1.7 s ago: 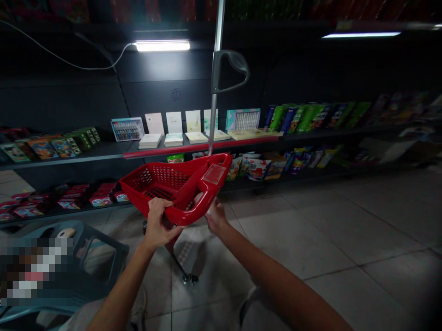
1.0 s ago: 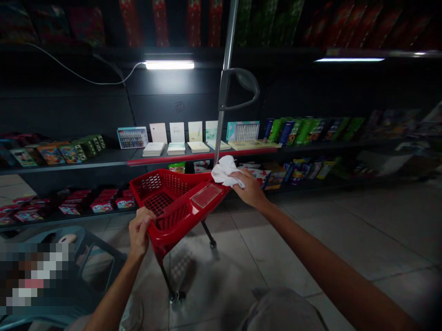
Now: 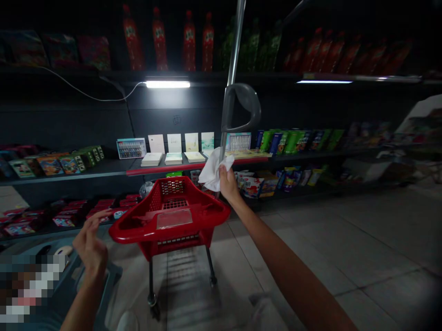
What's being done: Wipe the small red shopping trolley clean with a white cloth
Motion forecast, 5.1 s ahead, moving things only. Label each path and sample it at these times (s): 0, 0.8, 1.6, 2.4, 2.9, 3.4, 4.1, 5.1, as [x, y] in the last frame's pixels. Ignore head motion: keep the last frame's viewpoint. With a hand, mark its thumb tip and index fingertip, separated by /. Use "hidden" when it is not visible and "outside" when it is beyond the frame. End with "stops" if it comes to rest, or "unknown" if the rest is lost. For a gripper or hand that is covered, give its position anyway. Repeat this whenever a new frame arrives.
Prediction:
white cloth: [214, 170] [184, 212] [166, 216] [172, 219] [216, 207] [214, 207] [174, 232] [166, 232]
right hand: [222, 165]/[216, 164] [193, 212]/[186, 210] [174, 223]/[166, 209] [181, 225]/[170, 213] [221, 212]/[213, 203] [207, 218]/[211, 205] [181, 232]/[176, 229] [163, 231]/[163, 231]

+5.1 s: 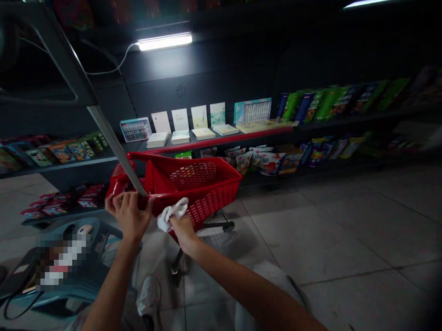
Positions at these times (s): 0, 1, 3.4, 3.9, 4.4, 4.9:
small red shopping trolley: [181, 190] [181, 191] [178, 192] [178, 195] [176, 195] [168, 194]
white cloth: [172, 214] [232, 191] [226, 190] [239, 186] [227, 196] [204, 219]
left hand: [152, 197]/[144, 199] [151, 197]/[142, 198] [150, 197]/[139, 197] [139, 196]/[131, 193] [158, 202]/[129, 197] [160, 201]/[141, 202]
right hand: [168, 213]/[168, 213] [237, 194]/[236, 186] [227, 189]/[228, 181] [242, 184]/[244, 168] [227, 203]/[218, 189] [210, 225]/[196, 209]

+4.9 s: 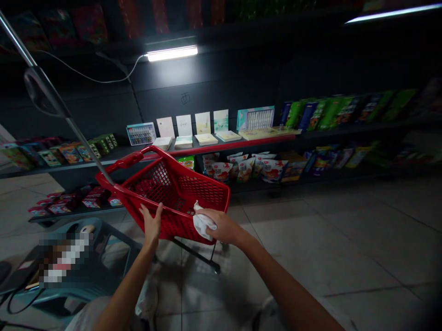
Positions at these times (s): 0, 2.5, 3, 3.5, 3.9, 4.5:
small red shopping trolley: [169, 198] [173, 197] [172, 198] [171, 200] [172, 207] [182, 214]
white cloth: [203, 223] [199, 252] [212, 225] [225, 198] [215, 200] [213, 200]
left hand: [161, 204]/[144, 205] [175, 215]/[177, 215] [175, 216]/[177, 215] [171, 220]/[174, 220] [164, 227]/[169, 228] [161, 234]/[166, 234]
right hand: [209, 229]/[196, 213] [203, 238]/[205, 234] unknown

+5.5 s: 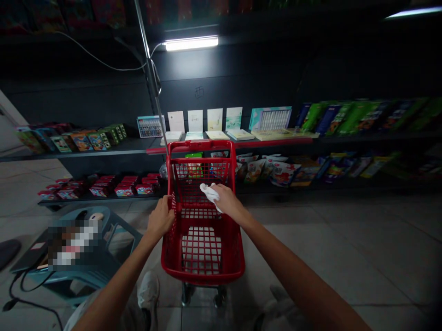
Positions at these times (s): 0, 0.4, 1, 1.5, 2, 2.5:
white cloth: [211, 195] [192, 182] [187, 182] [189, 195] [194, 165] [202, 185]
right hand: [215, 198]/[208, 191] [198, 179]/[196, 175] [190, 183]/[186, 176] [192, 199]/[186, 198] [199, 174]/[194, 163] [201, 182]/[203, 175]

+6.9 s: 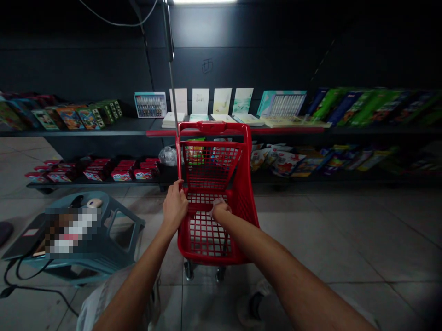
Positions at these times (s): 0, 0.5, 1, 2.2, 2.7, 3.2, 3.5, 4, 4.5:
small red shopping trolley: [213, 195] [214, 195] [214, 196] [217, 200] [213, 199] [220, 192] [220, 190] [223, 184] [225, 181]
white cloth: hidden hidden [192, 241] hidden [238, 185] [237, 185] [236, 186] [293, 156] [239, 198]
left hand: [181, 191]/[183, 182] [181, 191]/[183, 182] [182, 190]/[183, 181] [214, 223]/[214, 219] [227, 262]/[214, 265] [205, 241]/[195, 245] [198, 235]/[191, 237] [199, 218]/[194, 219] [206, 207]/[201, 217]

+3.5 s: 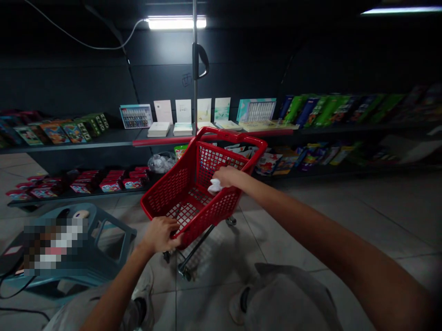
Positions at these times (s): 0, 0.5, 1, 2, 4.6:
small red shopping trolley: [199, 191] [201, 186] [203, 183] [200, 182] [194, 183]
white cloth: [215, 187] [257, 157] [217, 198] [209, 205] hidden
left hand: [181, 234]/[174, 238] [181, 219]/[177, 221] [186, 208]/[183, 218] [180, 204]/[175, 217] [174, 205]/[172, 211]
right hand: [221, 186]/[218, 184] [252, 169]/[254, 164] [211, 200]/[212, 193] [199, 204]/[198, 203] unknown

